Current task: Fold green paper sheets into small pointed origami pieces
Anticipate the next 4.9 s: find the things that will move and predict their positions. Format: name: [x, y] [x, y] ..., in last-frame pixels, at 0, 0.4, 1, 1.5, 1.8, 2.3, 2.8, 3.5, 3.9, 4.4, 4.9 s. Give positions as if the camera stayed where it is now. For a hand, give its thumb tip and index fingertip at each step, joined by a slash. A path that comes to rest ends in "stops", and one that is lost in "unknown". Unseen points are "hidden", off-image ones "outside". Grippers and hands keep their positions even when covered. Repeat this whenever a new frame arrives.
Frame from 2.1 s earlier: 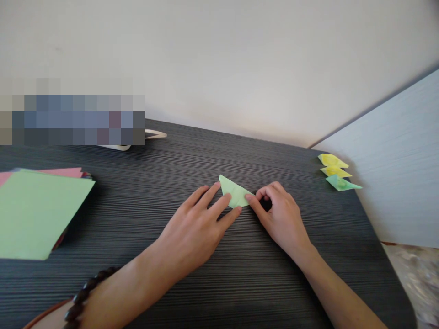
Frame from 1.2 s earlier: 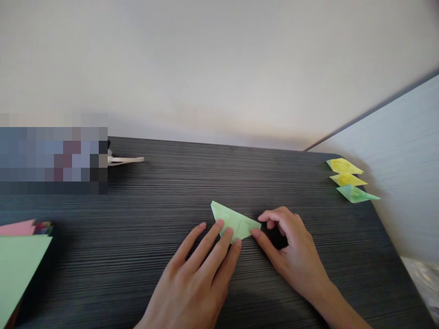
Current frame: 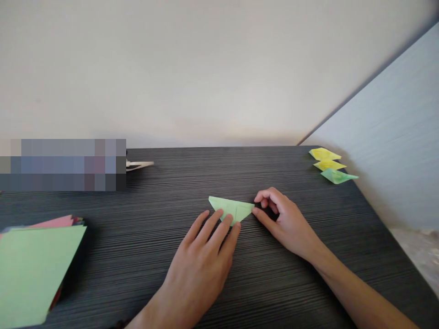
light green partly folded paper: [233, 209] [233, 210] [234, 210] [234, 211] [234, 211] [237, 221] [238, 225] [236, 232] stops
left hand: [231, 246]/[243, 228] [233, 247]/[243, 229] [229, 249]/[240, 234] [231, 248]/[244, 233] [231, 247]/[243, 232] [228, 231]/[231, 214] [227, 231]/[229, 220] [221, 227]/[226, 228] [219, 233]/[230, 227] [222, 244]/[231, 231] [219, 249]/[229, 235]
right hand: [258, 210]/[256, 204] [248, 219]/[253, 208] [259, 209]/[258, 204] [256, 209]/[258, 204] [259, 207]/[258, 202] [246, 222]/[241, 211] [245, 225]/[240, 215] [244, 232]/[239, 224] [248, 228]/[239, 225] [257, 234]/[245, 229] [244, 223]/[253, 234]

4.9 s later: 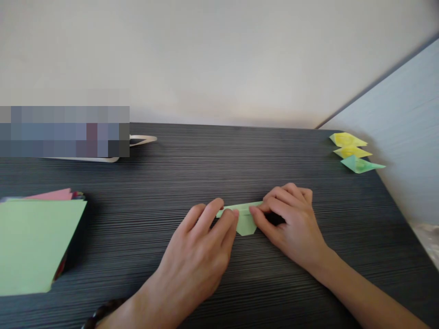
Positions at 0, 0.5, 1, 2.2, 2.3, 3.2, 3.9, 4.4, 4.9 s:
light green partly folded paper: [244, 218] [245, 217] [246, 216] [247, 218] [247, 217] [237, 224] [238, 224] [236, 219] [240, 219]
left hand: [226, 232]/[237, 219] [227, 232]/[237, 224] [227, 230]/[240, 215] [227, 229]/[243, 214] [229, 229]/[242, 215] [228, 212]/[226, 198] [206, 210]/[218, 200] [228, 222]/[227, 207] [230, 220]/[236, 212]
right hand: [253, 208]/[262, 219] [254, 208]/[253, 204] [270, 206]/[266, 202] [261, 206]/[260, 197] [263, 206]/[259, 198] [247, 218]/[246, 207] [251, 217]/[249, 206] [250, 218]/[247, 205] [258, 220]/[258, 226]

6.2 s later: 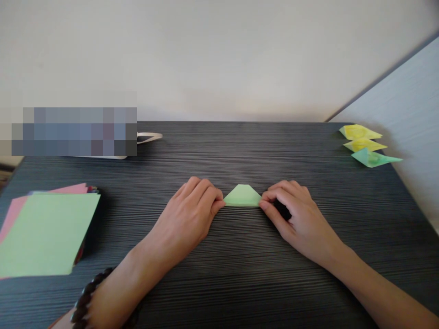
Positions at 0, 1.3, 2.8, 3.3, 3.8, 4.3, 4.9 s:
left hand: [223, 202]/[221, 205] [218, 202]/[229, 197] [210, 209]/[246, 207] [215, 208]/[246, 208] [234, 204]/[236, 181] [246, 208]/[240, 197] [234, 208]/[237, 195]
right hand: [263, 203]/[263, 206] [268, 201]/[264, 196] [261, 201]/[261, 195] [274, 201]/[263, 194] [251, 207]/[252, 192] [259, 205]/[259, 202] [245, 210]/[250, 210]

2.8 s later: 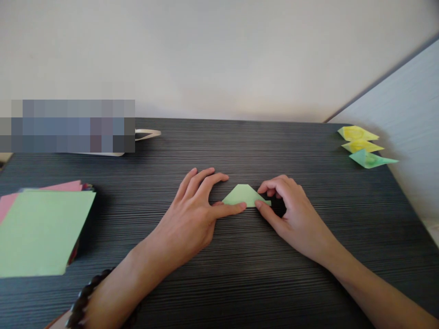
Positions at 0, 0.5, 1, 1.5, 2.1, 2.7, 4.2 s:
left hand: [208, 208]/[245, 207] [214, 207]/[245, 207] [233, 203]/[235, 180] [245, 207]/[240, 196] [233, 208]/[236, 194] [232, 208]/[232, 191] [210, 214]/[231, 203]
right hand: [260, 201]/[260, 195] [273, 200]/[262, 193] [250, 206]/[251, 192] [258, 204]/[259, 202] [244, 209]/[249, 209] [247, 202]/[265, 217] [257, 211]/[274, 223]

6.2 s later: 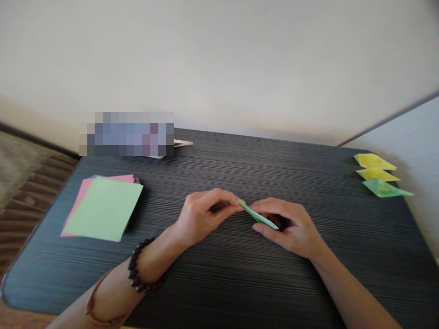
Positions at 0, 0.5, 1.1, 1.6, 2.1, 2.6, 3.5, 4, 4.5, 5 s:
light green partly folded paper: [258, 216] [258, 214] [254, 204] [251, 209] [251, 198] [247, 209] [244, 206] [241, 211] [242, 213] [235, 214]
left hand: [239, 209]/[238, 206] [238, 207]/[239, 205] [233, 202]/[235, 200] [241, 214]/[242, 196] [240, 206]/[236, 201] [243, 222]/[241, 216] [235, 213]/[243, 209] [240, 216]/[243, 211] [243, 218]/[247, 217] [243, 218]/[245, 215]
right hand: [257, 228]/[251, 214] [261, 223]/[251, 213] [259, 212]/[253, 206] [257, 213]/[252, 210] [268, 207]/[283, 195] [267, 211]/[271, 204] [267, 205]/[265, 204] [259, 213]/[258, 215] [256, 215]/[255, 219] [254, 222]/[263, 202]

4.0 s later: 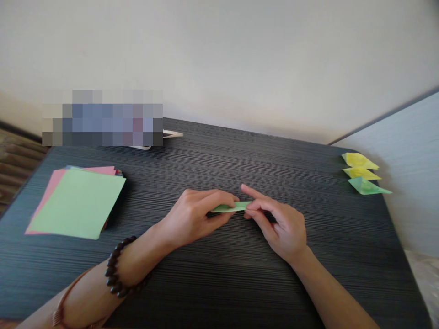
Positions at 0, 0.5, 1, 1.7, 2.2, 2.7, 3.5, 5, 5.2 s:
light green partly folded paper: [231, 207] [232, 210] [225, 210] [224, 214] [222, 211] [225, 205] [219, 219] [245, 195] [245, 196]
left hand: [230, 212]/[234, 207] [233, 214]/[237, 213] [233, 214]/[235, 212] [234, 219]/[245, 216] [239, 213]/[237, 207] [240, 212]/[240, 206] [239, 222]/[238, 230] [228, 200]/[221, 192] [227, 198]/[222, 192]
right hand: [250, 209]/[248, 212] [246, 211]/[245, 215] [244, 219]/[254, 198] [247, 215]/[242, 212] [244, 217]/[241, 215] [250, 211]/[247, 204] [251, 229]/[244, 232] [264, 205]/[262, 203] [264, 205]/[262, 203]

